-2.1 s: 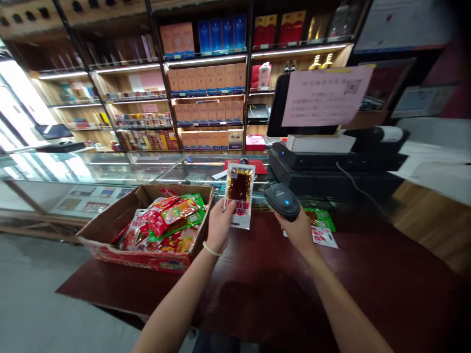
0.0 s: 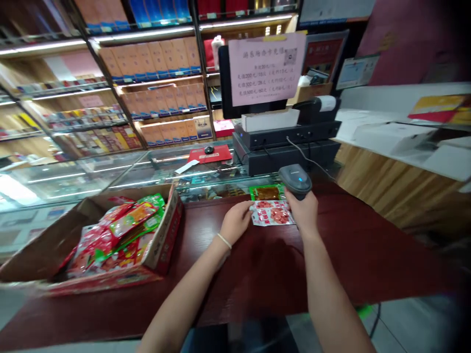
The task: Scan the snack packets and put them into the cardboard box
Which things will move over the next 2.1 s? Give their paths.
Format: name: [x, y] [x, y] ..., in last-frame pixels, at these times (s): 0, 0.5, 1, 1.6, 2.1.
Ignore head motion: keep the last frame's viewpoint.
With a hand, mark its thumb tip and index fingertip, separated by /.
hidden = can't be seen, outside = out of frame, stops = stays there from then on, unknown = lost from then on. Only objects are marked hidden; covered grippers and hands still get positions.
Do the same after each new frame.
black handheld barcode scanner: [295, 179] [212, 188] [181, 204] [222, 192] [231, 203]
small red and orange snack packet: [134, 218] [132, 219] [130, 220] [164, 192] [209, 205]
left hand: [251, 212]/[256, 204] [152, 213]/[156, 202] [121, 222]/[126, 213] [159, 201]/[165, 196] [208, 211]/[208, 210]
right hand: [284, 189]/[289, 188] [211, 204]/[216, 198] [185, 216]/[185, 204] [219, 206]/[222, 190] [231, 215]/[233, 204]

